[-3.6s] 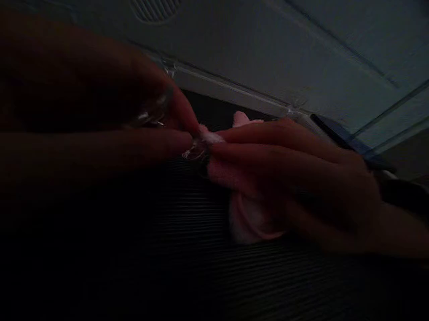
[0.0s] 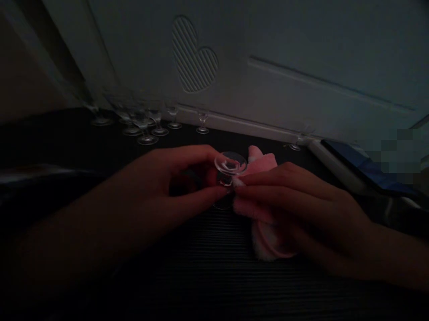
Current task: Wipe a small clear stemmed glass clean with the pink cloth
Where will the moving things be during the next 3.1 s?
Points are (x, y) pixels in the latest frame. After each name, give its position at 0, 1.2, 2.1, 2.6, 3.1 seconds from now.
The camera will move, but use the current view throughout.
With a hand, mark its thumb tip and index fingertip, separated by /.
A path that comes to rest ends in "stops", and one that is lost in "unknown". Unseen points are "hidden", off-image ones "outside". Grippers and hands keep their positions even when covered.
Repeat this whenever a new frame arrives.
small clear stemmed glass: (227, 179) (228, 182) (215, 182) (217, 178) (219, 174)
pink and white cloth: (263, 205) (270, 195) (270, 191) (256, 196) (261, 203)
left hand: (232, 188)/(234, 185) (237, 180)/(227, 181) (220, 179)/(208, 188) unknown
right hand: (262, 219)/(226, 209) (281, 232)/(246, 184) (294, 224)/(236, 179) (277, 245)/(231, 195) (273, 225)/(228, 188)

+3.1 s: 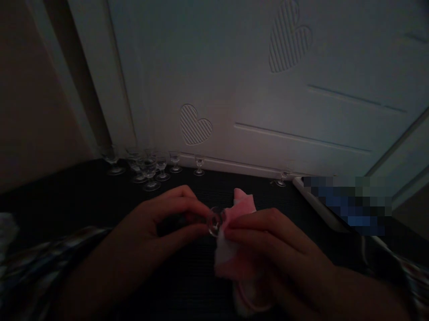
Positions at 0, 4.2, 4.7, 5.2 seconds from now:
small clear stemmed glass: (209, 221) hidden hidden (217, 228)
pink and white cloth: (241, 250) (252, 260) (254, 263) (255, 262)
right hand: (253, 271)/(214, 237) (247, 258)/(229, 238) (242, 253)/(223, 240) (246, 243)/(229, 244)

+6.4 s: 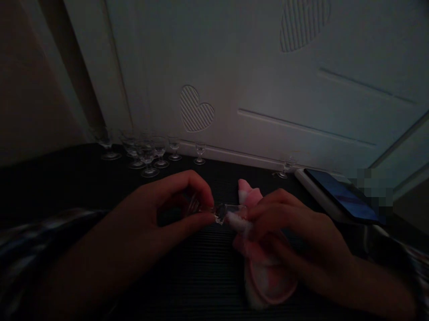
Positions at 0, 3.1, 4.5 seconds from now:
pink and white cloth: (261, 247) (252, 239) (253, 243)
left hand: (219, 215)/(207, 215) (227, 211)/(224, 216) unknown
right hand: (254, 239)/(252, 254) (254, 256)/(220, 235) (255, 269)/(233, 257)

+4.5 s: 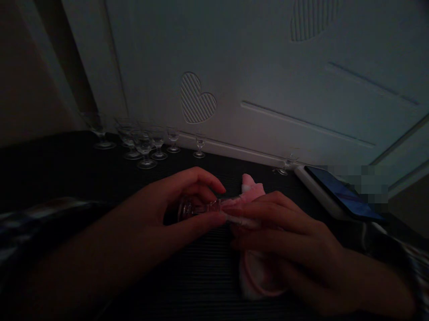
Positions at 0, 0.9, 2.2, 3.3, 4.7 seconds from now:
small clear stemmed glass: hidden (208, 216) (214, 215) (214, 214) (218, 211)
right hand: (258, 263)/(235, 252) (257, 262)/(242, 265) (257, 261)/(237, 262) (254, 259)/(237, 263) (254, 262)/(239, 268)

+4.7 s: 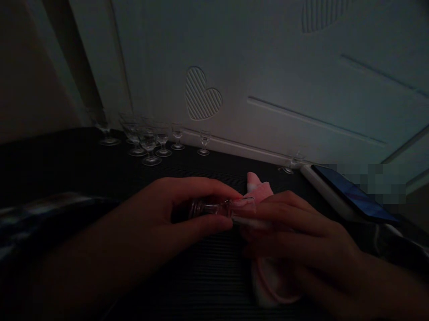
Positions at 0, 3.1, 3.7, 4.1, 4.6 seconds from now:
right hand: (264, 265)/(247, 270) (265, 259)/(230, 237) (259, 262)/(229, 238) (264, 254)/(225, 229) (266, 257)/(225, 233)

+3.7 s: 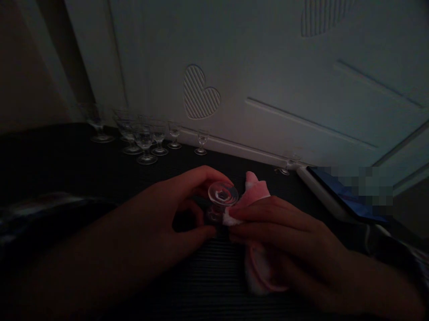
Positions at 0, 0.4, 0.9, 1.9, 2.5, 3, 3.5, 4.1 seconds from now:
small clear stemmed glass: (219, 203) (222, 202) (226, 210) stops
pink and white cloth: (259, 235) (260, 235) (259, 237) (261, 242) (263, 245) (263, 245) (262, 244) (265, 233)
left hand: (222, 227)/(227, 200) (240, 212)/(240, 188) (229, 233)/(220, 219) (226, 234)/(222, 225) (227, 235)/(221, 225) unknown
right hand: (255, 262)/(225, 239) (260, 255)/(221, 229) (261, 257)/(222, 234) (253, 270)/(226, 260) (264, 257)/(228, 230) (262, 264)/(230, 249) (256, 263)/(230, 257) (256, 237)/(235, 242)

